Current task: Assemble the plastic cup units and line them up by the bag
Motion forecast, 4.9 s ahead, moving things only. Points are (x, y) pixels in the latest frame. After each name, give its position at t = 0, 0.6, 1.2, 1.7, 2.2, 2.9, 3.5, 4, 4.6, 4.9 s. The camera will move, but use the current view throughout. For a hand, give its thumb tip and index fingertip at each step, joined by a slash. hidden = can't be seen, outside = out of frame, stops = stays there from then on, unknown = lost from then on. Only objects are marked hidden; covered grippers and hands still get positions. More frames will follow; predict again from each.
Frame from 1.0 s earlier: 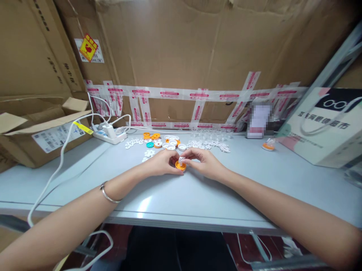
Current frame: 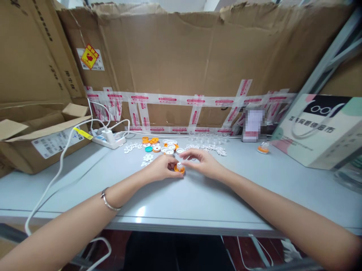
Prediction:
orange base with white insert: (179, 169) (178, 169) (176, 157) (183, 158) (182, 156) (180, 158) (181, 156) (179, 151) (179, 155) (178, 157)
clear plastic cup: hidden (222, 139) (210, 133) (186, 148) (183, 151) (182, 153) (182, 151) (177, 146) (177, 148) (181, 152)
left hand: (184, 176)/(175, 173) (181, 175)/(174, 173) (181, 165)/(180, 159) (184, 164)/(178, 155) (184, 161)/(180, 150) (185, 164)/(178, 149) (186, 161)/(185, 155) (181, 155)/(184, 150) (181, 158)/(187, 154) (184, 162)/(185, 153)
right hand: (184, 159)/(182, 156) (222, 139)/(219, 136) (213, 130)/(215, 127) (188, 147)/(189, 142) (185, 151)/(185, 146) (182, 156)/(187, 154) (185, 149)/(189, 143) (183, 154)/(185, 150) (182, 155)/(179, 154) (184, 148)/(177, 153)

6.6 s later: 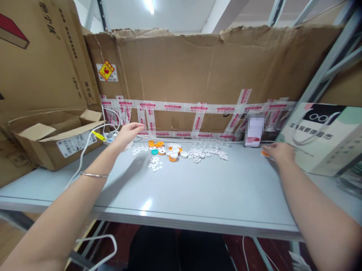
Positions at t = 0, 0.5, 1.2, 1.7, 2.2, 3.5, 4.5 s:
small white gear: hidden hidden hidden (182, 176) (182, 176) (182, 176) (182, 189)
white power cable: (68, 185) (68, 185) (68, 185) (68, 185) (38, 253) (55, 224) (55, 224)
left hand: (144, 129)/(145, 128) (135, 150)/(134, 149) (186, 175)/(186, 168) unknown
right hand: (262, 147)/(267, 148) (248, 132)/(256, 129) (208, 147)/(207, 148) outside outside/(91, 261) (188, 154)/(190, 157) (185, 194)/(183, 188)

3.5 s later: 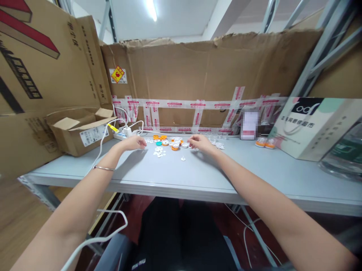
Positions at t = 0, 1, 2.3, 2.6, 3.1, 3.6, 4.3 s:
teal round base: (159, 143) (159, 143) (159, 143) (161, 143) (183, 158) (184, 162) (182, 162)
small white gear: (183, 158) (182, 165) (182, 161) (182, 160) (183, 162) (183, 153) (182, 160)
left hand: (146, 148)/(146, 147) (148, 150)/(146, 150) (158, 143)/(159, 143) (158, 143)/(159, 145) (180, 156)/(181, 160) (181, 154)/(183, 156) (183, 159)/(184, 159)
right hand: (187, 140)/(189, 143) (184, 168)/(183, 165) (184, 165)/(181, 161) (184, 165)/(181, 160) (189, 157)/(186, 156) (185, 158)/(183, 156) (184, 166)/(182, 161)

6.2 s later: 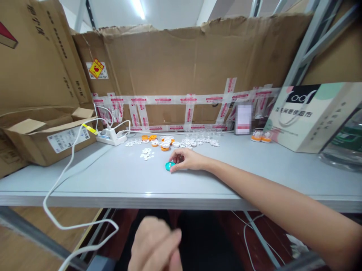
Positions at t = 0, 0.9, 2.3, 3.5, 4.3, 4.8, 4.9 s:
teal round base: (170, 166) (167, 166) (165, 166) (164, 164) stops

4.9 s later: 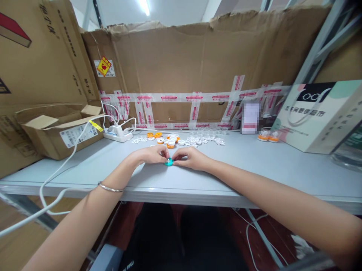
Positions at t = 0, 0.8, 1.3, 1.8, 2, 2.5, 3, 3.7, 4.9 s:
white round cap: (182, 142) (182, 142) (182, 142) (182, 142) (182, 142) (182, 142) (182, 142) (179, 141) (172, 148)
small white plastic piece: hidden hidden (155, 152) (173, 150) (172, 152) (171, 160) (170, 160) (173, 162) (174, 161)
left hand: (170, 163)/(168, 160) (149, 153)/(152, 153) (152, 154)/(153, 157) (173, 151)/(172, 151) (175, 153)/(172, 152) (168, 165)/(169, 161) (169, 165)/(168, 161) (171, 166)/(171, 161) (173, 151)/(173, 152)
right hand: (173, 165)/(171, 163) (173, 163)/(173, 160) (175, 159)/(174, 159) (174, 152)/(173, 150) (175, 152)/(174, 152) (175, 161)/(173, 164) (176, 162)/(173, 165) (177, 143)/(174, 143) (170, 148)/(177, 151)

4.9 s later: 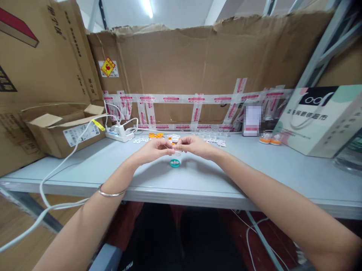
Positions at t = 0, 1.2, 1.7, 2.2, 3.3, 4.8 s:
white round cap: (174, 148) (172, 156) (173, 159) (174, 160) (174, 160) (174, 157)
left hand: (176, 152)/(175, 153) (174, 159)/(170, 158) (173, 162)/(170, 161) (172, 163)/(170, 164) (176, 163)/(178, 161) unknown
right hand: (173, 148)/(179, 152) (176, 170)/(177, 153) (175, 169)/(178, 153) (177, 170)/(177, 153) (178, 167)/(178, 153) (215, 142)/(216, 141)

